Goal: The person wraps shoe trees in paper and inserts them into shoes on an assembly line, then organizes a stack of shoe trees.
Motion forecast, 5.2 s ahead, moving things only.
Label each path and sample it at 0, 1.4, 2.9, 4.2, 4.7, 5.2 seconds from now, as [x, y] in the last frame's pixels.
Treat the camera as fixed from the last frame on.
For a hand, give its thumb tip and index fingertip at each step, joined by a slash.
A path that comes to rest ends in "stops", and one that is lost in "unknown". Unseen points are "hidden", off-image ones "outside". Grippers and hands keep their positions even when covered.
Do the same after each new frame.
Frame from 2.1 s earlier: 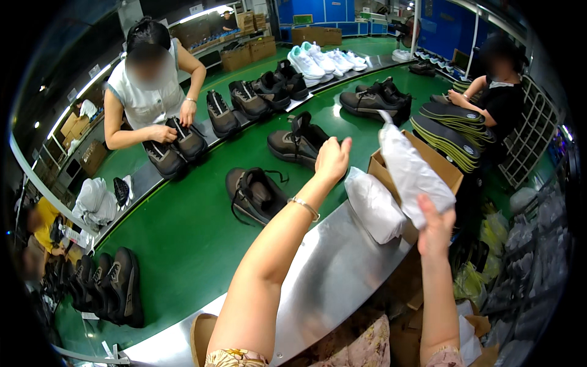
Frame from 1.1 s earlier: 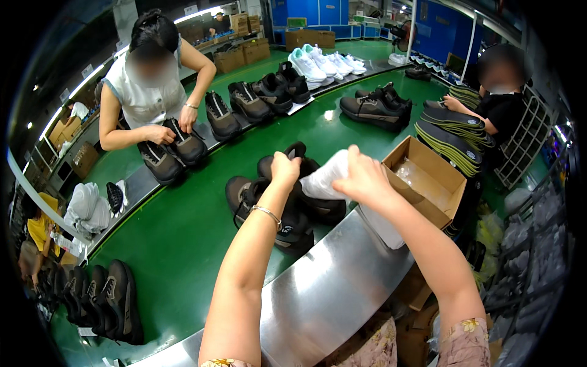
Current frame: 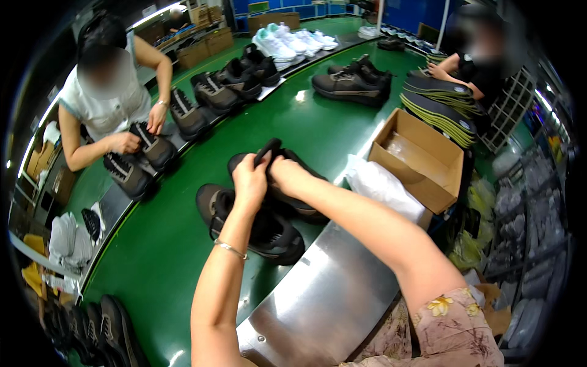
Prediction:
dark brown sneaker: [292, 191] hidden hidden hidden hidden [290, 248]
white tissue paper sheet: hidden outside [468, 334] [457, 313] [464, 324] [464, 324]
left hand: [264, 157]/[261, 161] [458, 325]/[468, 316] [470, 312]/[469, 313] [450, 304]/[461, 287] [447, 356]/[462, 349] outside/[464, 354]
right hand: [273, 183]/[278, 168] outside outside outside outside outside

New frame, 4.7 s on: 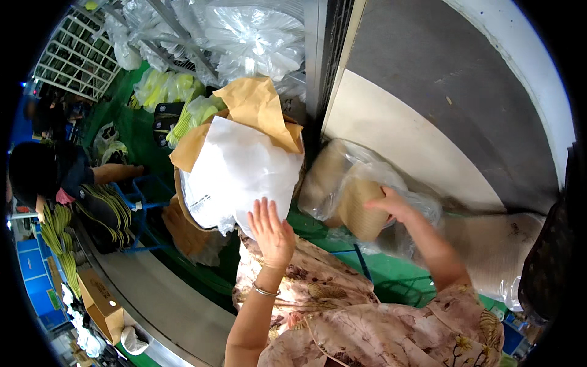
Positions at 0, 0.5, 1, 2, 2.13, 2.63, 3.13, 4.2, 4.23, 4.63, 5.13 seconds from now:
stack of cardboard shoe trees: [363, 207] [317, 269] outside outside stops
stack of cardboard shoe trees: hidden hidden hidden hidden hidden hidden hidden [360, 168] [361, 166] [371, 189] outside
clear plastic bag of shoe trees: [344, 183] [344, 183] [344, 183] [344, 183] [344, 183] [337, 185] [330, 182] [349, 211] [349, 211] [349, 211] hidden
left hand: [281, 221]/[270, 200] [285, 273]/[257, 240] [197, 361]/[193, 346] outside outside [194, 347]/[182, 345] [200, 339]/[187, 336] [229, 322]/[216, 317] [230, 321]/[217, 317] [232, 322]/[221, 317] outside/[196, 364]
right hand: [366, 205]/[372, 190] [357, 262]/[326, 221] outside/[166, 364] [150, 326]/[138, 321] [186, 270]/[180, 265] [341, 209]/[337, 204] [318, 178]/[330, 168] [347, 172]/[357, 156] [347, 170]/[356, 152] [365, 190]/[368, 168] outside/[203, 334]

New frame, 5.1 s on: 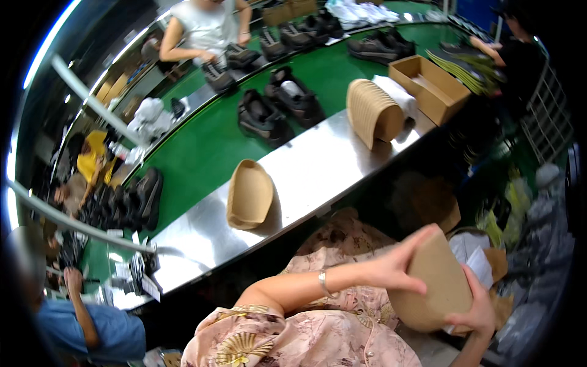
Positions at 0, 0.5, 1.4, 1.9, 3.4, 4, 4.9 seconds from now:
stack of cardboard shoe trees: [429, 281] [233, 202] [181, 215] [170, 216] stops
short stack of cardboard shoe trees: [249, 194] [249, 194] [249, 194] [254, 189] [245, 213] [229, 192] [212, 197]
left hand: [424, 287]/[434, 226] [178, 196]/[210, 174] [164, 229]/[171, 206] [219, 242]/[209, 226] [222, 191]/[240, 192] [231, 233]/[217, 223] [278, 231]/[268, 214]
right hand: [445, 323]/[460, 265] [317, 230]/[307, 156] [212, 226]/[215, 218] [250, 202]/[266, 175] [272, 249]/[280, 192] [245, 189]/[240, 173] [401, 119]/[398, 93]

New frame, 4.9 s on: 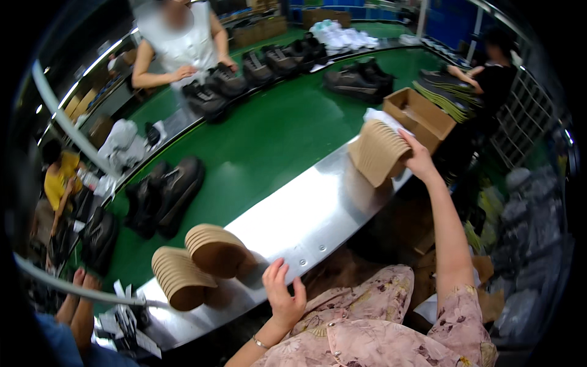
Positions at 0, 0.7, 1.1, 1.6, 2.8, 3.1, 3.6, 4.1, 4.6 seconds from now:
stack of cardboard shoe trees: [380, 151] [296, 231] [295, 259] [266, 288] [194, 295] [193, 293] [185, 298] [184, 289] [188, 281]
short stack of cardboard shoe trees: [216, 250] [221, 247] [217, 246] [203, 255] [165, 263] [160, 260] stops
left hand: [295, 279]/[286, 266] [198, 252]/[194, 227] [191, 251]/[186, 238] [177, 257]/[171, 247] [155, 282]/[149, 275] [151, 280]/[141, 271] [165, 279]/[144, 255] [194, 309]/[154, 260] [191, 305]/[153, 258]
right hand: [401, 157]/[400, 131] [332, 232]/[319, 211] [334, 257]/[316, 237] [307, 281]/[286, 266] [229, 288]/[207, 273] [228, 289]/[209, 274] [213, 303]/[205, 299] [209, 298]/[206, 296] [243, 296]/[232, 288]

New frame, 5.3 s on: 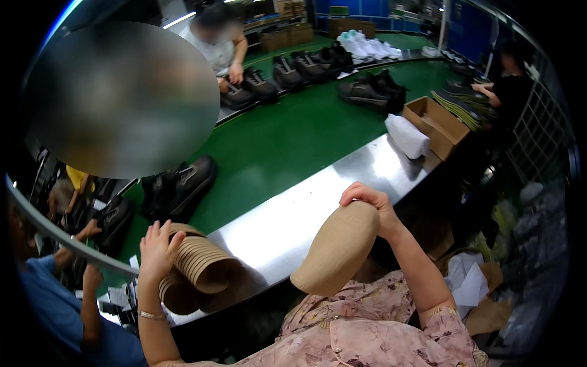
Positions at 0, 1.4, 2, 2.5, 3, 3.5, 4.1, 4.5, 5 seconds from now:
single cardboard shoe tree: [338, 248] [407, 240] [422, 255] [441, 247] [435, 224] [416, 235] [414, 227] [411, 228] [440, 209]
white tissue paper sheet: [471, 285] [471, 285] [453, 310] [485, 272] [478, 228] [449, 242] [435, 241] [434, 245] [450, 214]
left hand: [180, 234]/[167, 223] [396, 227]/[399, 232] [415, 238]/[417, 245] [433, 248]/[432, 248] [429, 235]/[431, 233] [415, 230]/[420, 224] [412, 224]/[420, 224] [412, 233]/[420, 233] [417, 227]/[417, 211]
right hand: [350, 214]/[346, 205] [440, 290]/[438, 289] [457, 313]/[455, 318] [461, 269]/[460, 272] [466, 213]/[462, 209] [418, 214]/[439, 193] [421, 218]/[429, 191] [406, 227]/[432, 198] [431, 206]/[462, 196]

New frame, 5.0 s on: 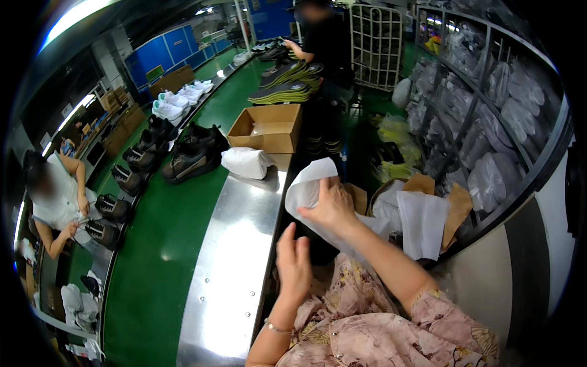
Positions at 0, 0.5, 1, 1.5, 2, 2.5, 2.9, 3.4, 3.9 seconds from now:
single cardboard shoe tree: [314, 204] [297, 226] [289, 236] [281, 227] [272, 229] [270, 230] [266, 227] [267, 226] [259, 215]
white tissue paper sheet: [321, 206] [304, 239] [301, 247] [289, 230] [272, 228] [267, 230] [264, 227] [264, 226] [255, 216]
left hand: [303, 240]/[293, 226] [281, 234]/[288, 224] [270, 240]/[282, 227] [276, 230]/[278, 216] [254, 231]/[271, 214] [248, 231]/[279, 211] [247, 234]/[276, 212] [252, 240]/[284, 215] [255, 221]/[267, 210]
right hand: [303, 209]/[325, 174] [316, 210]/[305, 214] [308, 215]/[301, 218] [312, 260]/[310, 221] [308, 239]/[307, 230] [295, 245]/[286, 233] [296, 239]/[289, 230] [297, 239]/[288, 226] [273, 235]/[288, 200]

